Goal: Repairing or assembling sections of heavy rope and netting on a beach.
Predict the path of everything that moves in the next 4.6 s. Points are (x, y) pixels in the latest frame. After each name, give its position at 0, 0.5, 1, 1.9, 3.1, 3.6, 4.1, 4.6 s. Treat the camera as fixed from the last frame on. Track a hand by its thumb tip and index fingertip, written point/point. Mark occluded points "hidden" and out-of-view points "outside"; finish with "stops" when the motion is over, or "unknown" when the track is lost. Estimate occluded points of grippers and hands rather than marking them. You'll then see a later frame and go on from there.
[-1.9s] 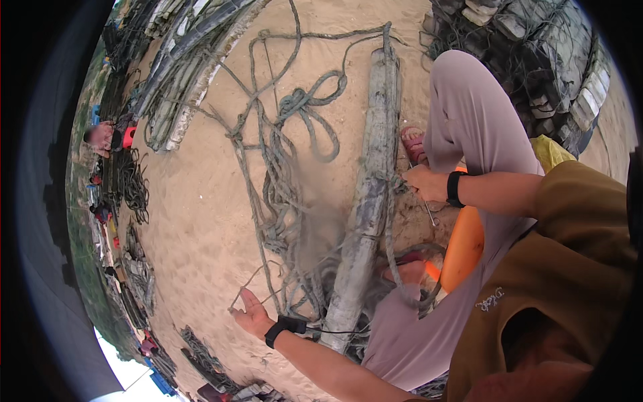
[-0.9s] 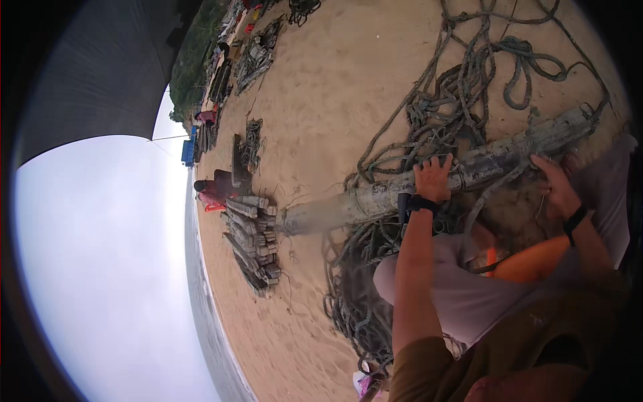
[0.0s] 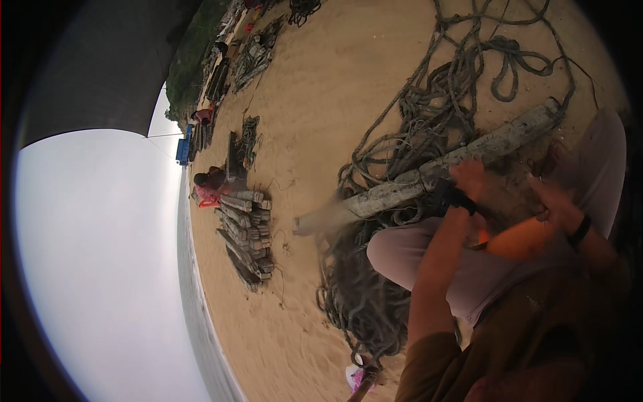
metal pick with ring end: (537, 186) (529, 168) (521, 157) (528, 156) (508, 162) (532, 159) (549, 162) hidden
short knotted rope piece: hidden (493, 172) (502, 168) (510, 155) (500, 165) (513, 162) (527, 163) (521, 161)
long thick grey-green rope: (434, 113) (434, 105) (437, 100) (439, 98) (433, 109) stops
left hand: (477, 173)/(473, 161) (498, 173)/(499, 160) (500, 171)/(499, 155) (500, 149)/(503, 148) (493, 141)/(492, 155) (514, 152)/(502, 144) (522, 146)/(509, 137) (513, 145)/(510, 150)
right hand: (533, 173)/(525, 185) (520, 168)/(519, 185) (507, 164)/(509, 174) (515, 165)/(515, 163) (510, 181)/(510, 175) (525, 156)/(520, 162) (538, 164)/(534, 159) (538, 164)/(533, 159)

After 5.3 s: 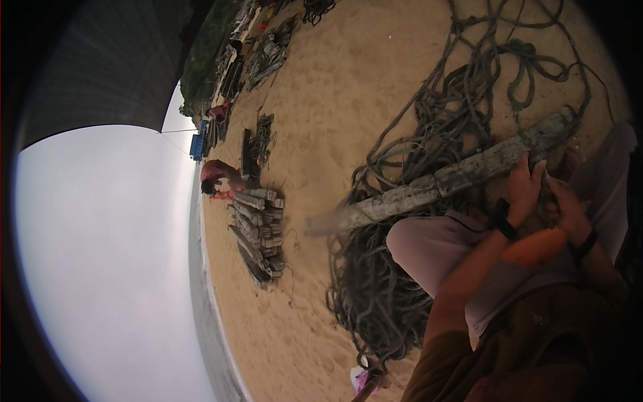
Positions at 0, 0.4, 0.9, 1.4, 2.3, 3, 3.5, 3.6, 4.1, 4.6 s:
metal pick with ring end: hidden hidden (546, 187) (541, 222) (528, 238) (552, 173) (546, 170) (546, 170) (549, 166) (547, 165)
short knotted rope piece: (543, 181) (545, 182) (531, 165) (537, 177) (523, 190) (526, 173) (532, 174) (532, 175) (530, 174) (528, 179)
long thick grey-green rope: (450, 113) (450, 112) (468, 104) (497, 88) (504, 84) stops
left hand: (540, 160)/(529, 155) (541, 161)/(529, 149) (530, 163)/(519, 152) (534, 173)/(531, 165) (529, 186)/(521, 168) (529, 180)/(523, 159) (533, 180)/(529, 159) (532, 181)/(529, 160) (527, 173)/(525, 152) (522, 169)/(520, 152)
right hand: (550, 174)/(544, 180) (555, 180)/(549, 189) (553, 181)/(560, 187) (546, 214)/(549, 209) (534, 229)/(537, 217) (560, 186)/(557, 179) (559, 191)/(557, 176) (560, 190)/(558, 176) (563, 186)/(560, 171) (560, 183)/(557, 164)

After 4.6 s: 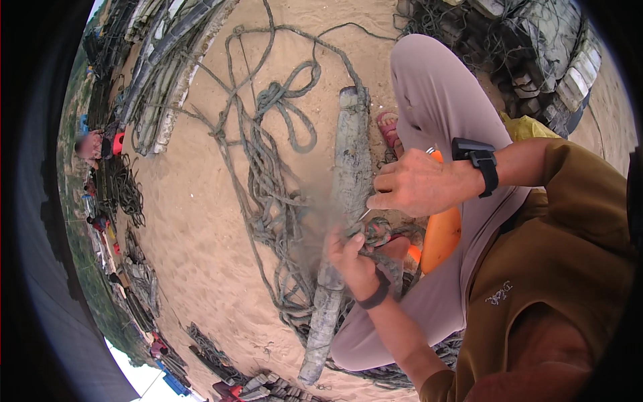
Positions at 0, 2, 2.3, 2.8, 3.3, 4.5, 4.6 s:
metal pick with ring end: (369, 211) (359, 215) (349, 212) (363, 179) (381, 199) (366, 153) (363, 159)
short knotted rope piece: (370, 231) (358, 230) (359, 226) (366, 197) (363, 194) (371, 181) (370, 179)
long thick grey-green rope: (272, 196) (261, 212) (253, 211) (250, 208) (250, 231) (252, 224) (253, 223)
left hand: (357, 236)/(342, 220) (320, 250)/(336, 220) (314, 248)/(317, 218) (375, 207)/(343, 201) (375, 206)/(342, 194) (392, 197)/(387, 207) (382, 197)/(384, 208)
right hand: (396, 202)/(376, 198) (367, 213)/(361, 210) (362, 199)/(359, 196) (371, 182)/(370, 176) (400, 216)/(380, 183) (357, 166)/(368, 169) (360, 183)/(369, 177)

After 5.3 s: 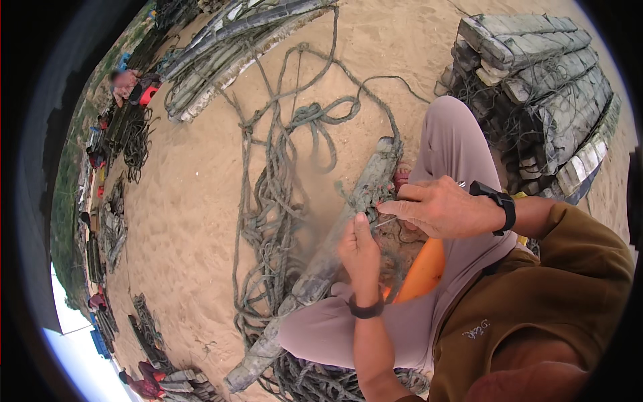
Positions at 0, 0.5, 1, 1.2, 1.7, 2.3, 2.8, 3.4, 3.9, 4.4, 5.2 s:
metal pick with ring end: (392, 220) (393, 208) (395, 217) (401, 225) (403, 208) (398, 222) (424, 193) (397, 211) (400, 232) hidden hidden
short knotted rope piece: (374, 216) (376, 214) (379, 223) (385, 220) (380, 213) (380, 221) (370, 209) (386, 222) (383, 215) stops
long thick grey-green rope: (271, 201) (270, 212) (276, 209) (279, 201) (282, 195) (278, 197) (277, 195) (272, 208) stops
left hand: (360, 214)/(374, 225) (371, 216)/(373, 233) (363, 218)/(376, 232) (365, 220)/(380, 230) (365, 217)/(377, 230) (363, 220)/(377, 230) (352, 214)/(367, 226) (374, 217)/(379, 233) (369, 205)/(378, 221) (373, 212)/(373, 213) (362, 209)/(356, 210)
right hand: (408, 218)/(388, 206) (425, 216)/(409, 204) (402, 214)/(410, 207) (409, 223)/(421, 213) (412, 209)/(424, 200) (404, 220)/(421, 213) (415, 218)/(418, 194) (393, 224)/(409, 211) (390, 221)/(408, 213) (389, 225)/(402, 213) (387, 218)/(396, 211)

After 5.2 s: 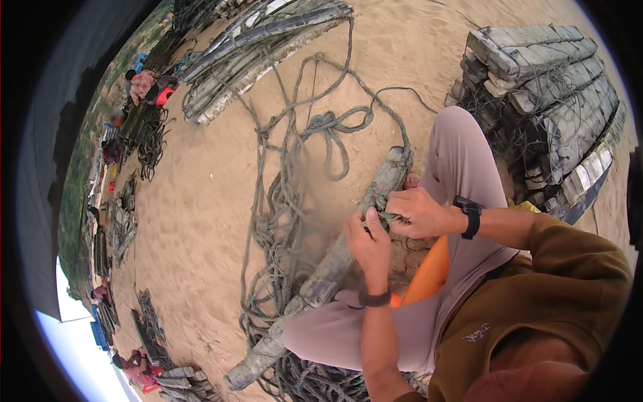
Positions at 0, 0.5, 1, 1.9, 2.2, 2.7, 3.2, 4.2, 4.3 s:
metal pick with ring end: hidden hidden (404, 241) (418, 225) (422, 220) hidden hidden hidden hidden
short knotted rope piece: (387, 214) (386, 214) (385, 218) (376, 217) (375, 215) (381, 216) (385, 231) (397, 217) (398, 215)
left hand: (371, 211)/(365, 212) (361, 210)/(373, 216) (366, 209)/(374, 226) (343, 213)/(352, 223) (347, 212)/(356, 223) (372, 226)/(367, 227) (370, 224)/(369, 224) (391, 242)/(381, 239) (391, 242)/(382, 237)
right hand: (394, 220)/(402, 213) (392, 228)/(403, 213) (389, 237)/(406, 227) (392, 233)/(406, 221) (393, 204)/(399, 214) (397, 199)/(409, 191) (396, 248)/(403, 231) (386, 201)/(384, 203) (389, 205)/(387, 202)

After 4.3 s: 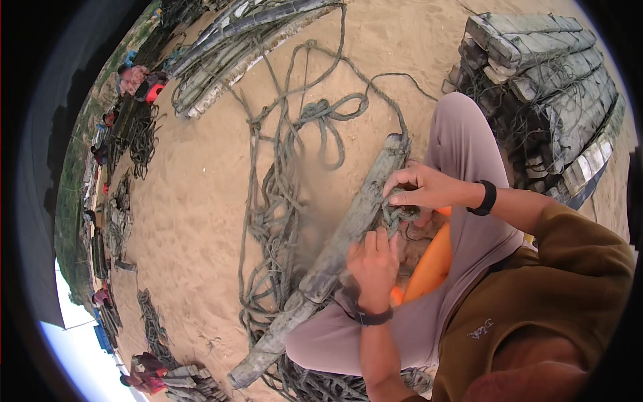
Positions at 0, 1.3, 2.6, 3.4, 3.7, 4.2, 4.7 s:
long grey foam float: (335, 255) (335, 255) (335, 255) (335, 255) (335, 255) (335, 255) (295, 240)
metal pick with ring end: hidden (408, 238) (473, 193) hidden hidden hidden (413, 191)
short knotted rope piece: (399, 209) (379, 216) (459, 156) (527, 256) hidden hidden hidden
long thick grey-green rope: (276, 201) (273, 208) (288, 193) (312, 186) (309, 183) (297, 187) (274, 209)
left hand: (392, 237)/(382, 233) (365, 229)/(356, 216) (301, 230)/(316, 250) (304, 250)/(297, 258) (302, 247)/(311, 268) (318, 247)/(303, 259) (245, 301)/(233, 310)
right hand: (390, 199)/(387, 196) (400, 231)/(401, 220) (476, 117)/(475, 148) (520, 272)/(522, 267) (535, 273)/(541, 268) (556, 249)/(561, 241) (383, 147)/(388, 164)

